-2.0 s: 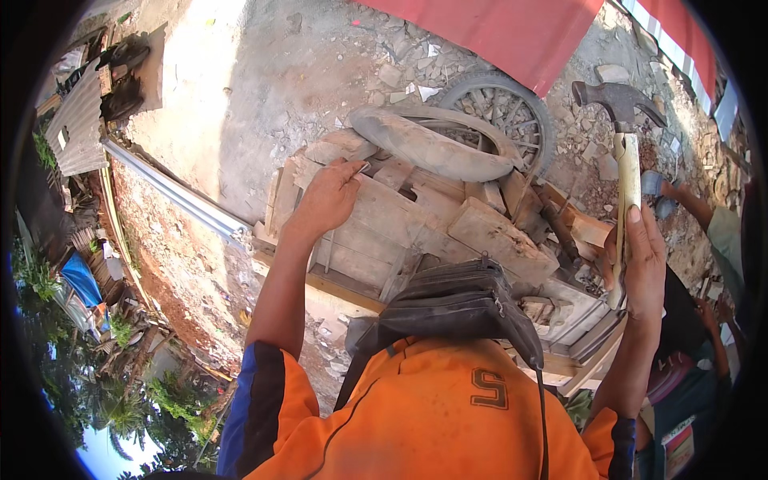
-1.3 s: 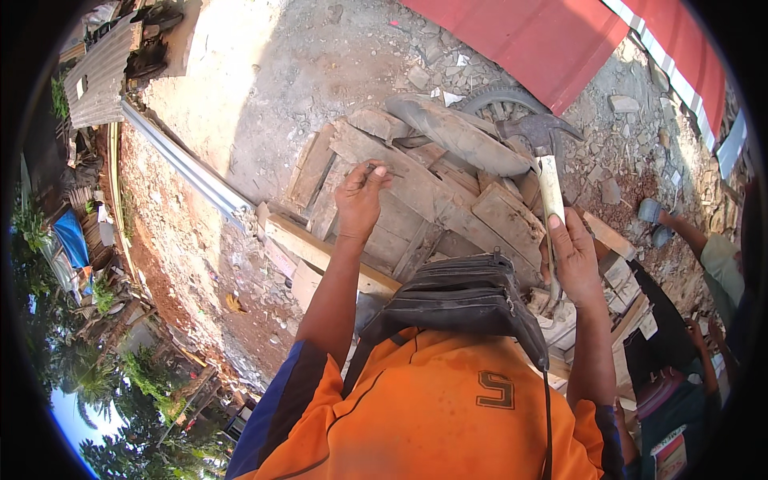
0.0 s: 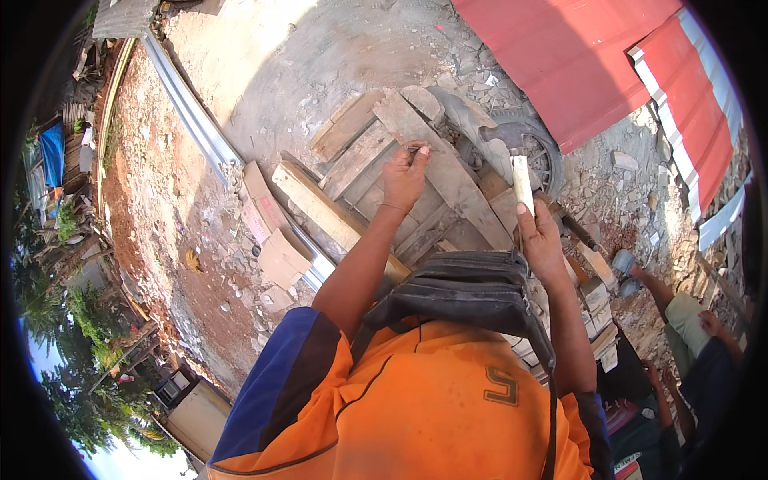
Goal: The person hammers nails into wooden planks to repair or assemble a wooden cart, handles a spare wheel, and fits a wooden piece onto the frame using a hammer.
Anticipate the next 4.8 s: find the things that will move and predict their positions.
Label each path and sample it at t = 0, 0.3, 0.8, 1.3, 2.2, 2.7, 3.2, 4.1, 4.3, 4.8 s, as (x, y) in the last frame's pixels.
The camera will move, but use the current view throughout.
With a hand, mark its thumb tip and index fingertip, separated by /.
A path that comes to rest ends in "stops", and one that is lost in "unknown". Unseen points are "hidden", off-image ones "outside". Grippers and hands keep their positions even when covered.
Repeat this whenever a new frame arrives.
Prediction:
claw hammer with pale handle: (522, 182) (522, 179) (519, 181) (507, 173) (484, 172) (474, 175) (476, 170) (483, 168) (489, 190) (483, 172)
metal nail: (419, 148) (422, 150) (423, 147) (424, 148) (436, 147) (438, 156) (438, 147) (443, 147) hidden hidden
left hand: (425, 149)/(426, 145) (429, 152)/(429, 147) (432, 153)/(431, 149) (431, 151)/(430, 148) (441, 153)/(439, 150) (443, 154)/(437, 156) (441, 156)/(435, 160) (450, 175)/(417, 161) (451, 180)/(420, 168) (457, 189)/(427, 163)
right hand: (519, 205)/(518, 216) (520, 202)/(519, 212) (517, 206)/(518, 212) (506, 202)/(514, 187) (494, 195)/(505, 176) (490, 198)/(499, 175) (487, 191)/(500, 173) (494, 191)/(503, 170) (488, 214)/(499, 182) (501, 182)/(504, 157)

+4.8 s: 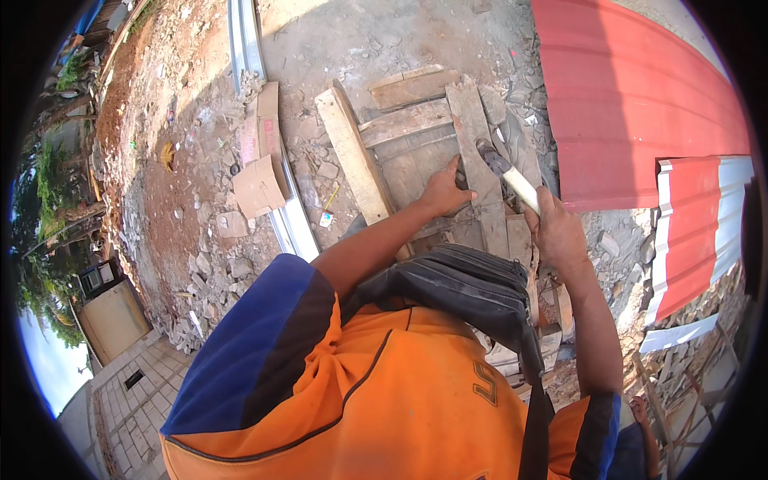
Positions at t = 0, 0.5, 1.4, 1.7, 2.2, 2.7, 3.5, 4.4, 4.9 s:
claw hammer with pale handle: (518, 185) (530, 198) (518, 184) (527, 198) (523, 174) (566, 172) (520, 155) (559, 197) (576, 202)
left hand: (473, 191)/(454, 157) (470, 195)/(454, 175) (472, 196)/(458, 183) (470, 197)/(456, 186) (467, 199)/(453, 191) (457, 178)/(446, 163) (494, 110)/(497, 102) (473, 158)/(472, 151) (472, 160)/(464, 147)
right hand: (530, 200)/(541, 181) (537, 216)/(549, 211) (523, 196)/(536, 182) (522, 210)/(538, 199) (521, 196)/(537, 190) (560, 190)/(564, 193) (517, 171)/(510, 186) (559, 204)/(547, 215) (572, 213)/(558, 225)

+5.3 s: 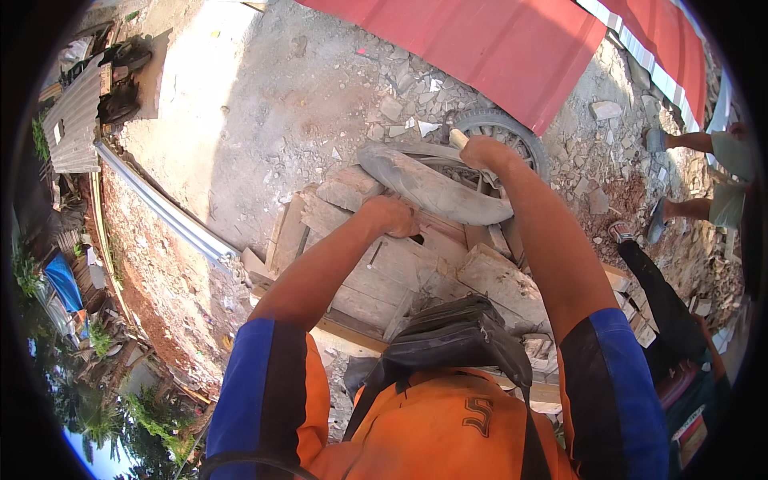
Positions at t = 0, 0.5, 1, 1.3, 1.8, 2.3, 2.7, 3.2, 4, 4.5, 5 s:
claw hammer with pale handle: (461, 140) (447, 174) (445, 178) (444, 175) (445, 161) (442, 157) (465, 146) (531, 139) (497, 261) (459, 280) (468, 295)
left hand: (413, 227)/(405, 221) (409, 241)/(406, 238) (409, 244)/(407, 240) (411, 241)/(414, 231) (414, 243)/(420, 227) (414, 243)/(417, 227) (408, 234)/(405, 236) (419, 225)/(412, 221) (358, 247)/(393, 207) (369, 238)/(384, 182) (312, 188)/(272, 170)
right hand: (470, 149)/(474, 150) (446, 187)/(450, 190) (450, 181)/(456, 184) (453, 181)/(455, 184) (453, 177)/(455, 171) (451, 172)/(454, 167) (476, 154)/(480, 148) (545, 177)/(536, 145) (491, 291)/(498, 279) (462, 304)/(470, 280) (472, 317)/(481, 295)

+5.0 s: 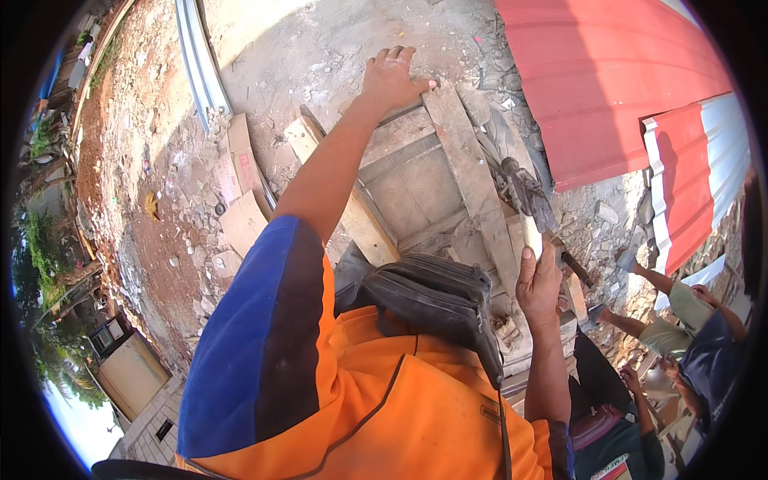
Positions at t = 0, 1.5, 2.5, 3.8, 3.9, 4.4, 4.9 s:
claw hammer with pale handle: (530, 230) (542, 197) (540, 188) (538, 184) (543, 195) (521, 191) (594, 214)
left hand: (434, 84)/(409, 47) (336, 178)/(357, 174) stops
right hand: (529, 247)/(535, 237) (539, 220)/(548, 209) (532, 208)/(544, 196) (530, 216)/(545, 213) (533, 219)/(548, 217) (527, 220)/(542, 211) (546, 231)/(554, 217)

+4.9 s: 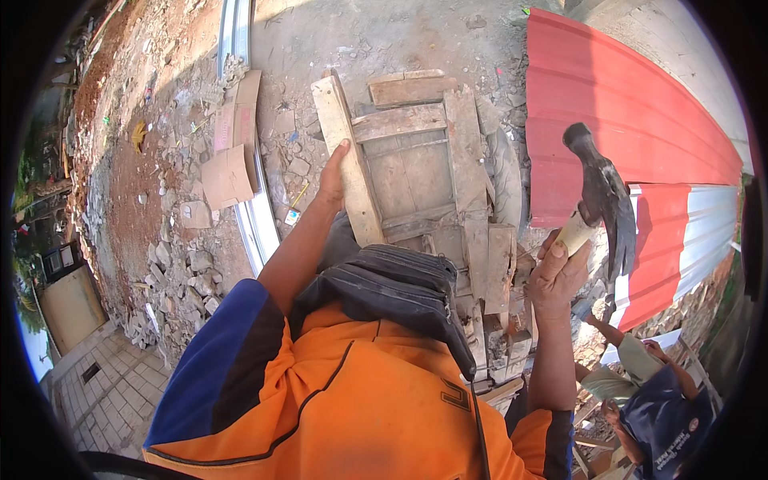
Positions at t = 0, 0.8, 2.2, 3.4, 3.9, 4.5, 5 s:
claw hammer with pale handle: (578, 228) (514, 203) (500, 197) (549, 228) (513, 179) (509, 197) (539, 236)
left hand: (350, 141)/(368, 148) (356, 147)/(372, 151) (351, 140)/(367, 145) (352, 141)/(369, 148) (347, 146)/(363, 151) (347, 144)/(365, 152) (334, 144)/(337, 151)
right hand: (535, 231)/(542, 225) (523, 227)/(533, 227) (503, 216)/(517, 219) (515, 212)/(528, 215) (513, 199)/(526, 206) (504, 218)/(520, 226) (529, 244)/(520, 253)

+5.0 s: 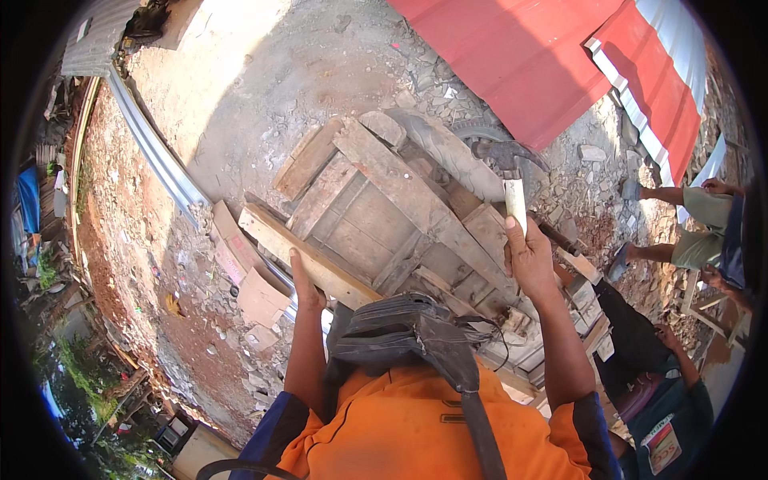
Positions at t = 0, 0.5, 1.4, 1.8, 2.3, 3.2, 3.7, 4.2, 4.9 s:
claw hammer with pale handle: (515, 202) (532, 243) (465, 149) (443, 148) (460, 128) (451, 148) (440, 165) (499, 110) (648, 231)
left hand: (292, 252)/(304, 248) (423, 183)/(425, 170) (418, 192)/(409, 187) (418, 192)/(406, 188) (419, 193)/(406, 187) (417, 195)/(407, 192) (420, 193)/(408, 191) (440, 188)/(424, 168) (422, 173)/(411, 160)
right hand: (507, 222)/(508, 231) (526, 256)/(520, 266) (464, 160)/(466, 163) (448, 157)/(450, 163) (454, 139)/(453, 148) (450, 152)/(456, 163) (439, 170)/(445, 182) (504, 117)/(504, 124) (637, 240)/(630, 241)

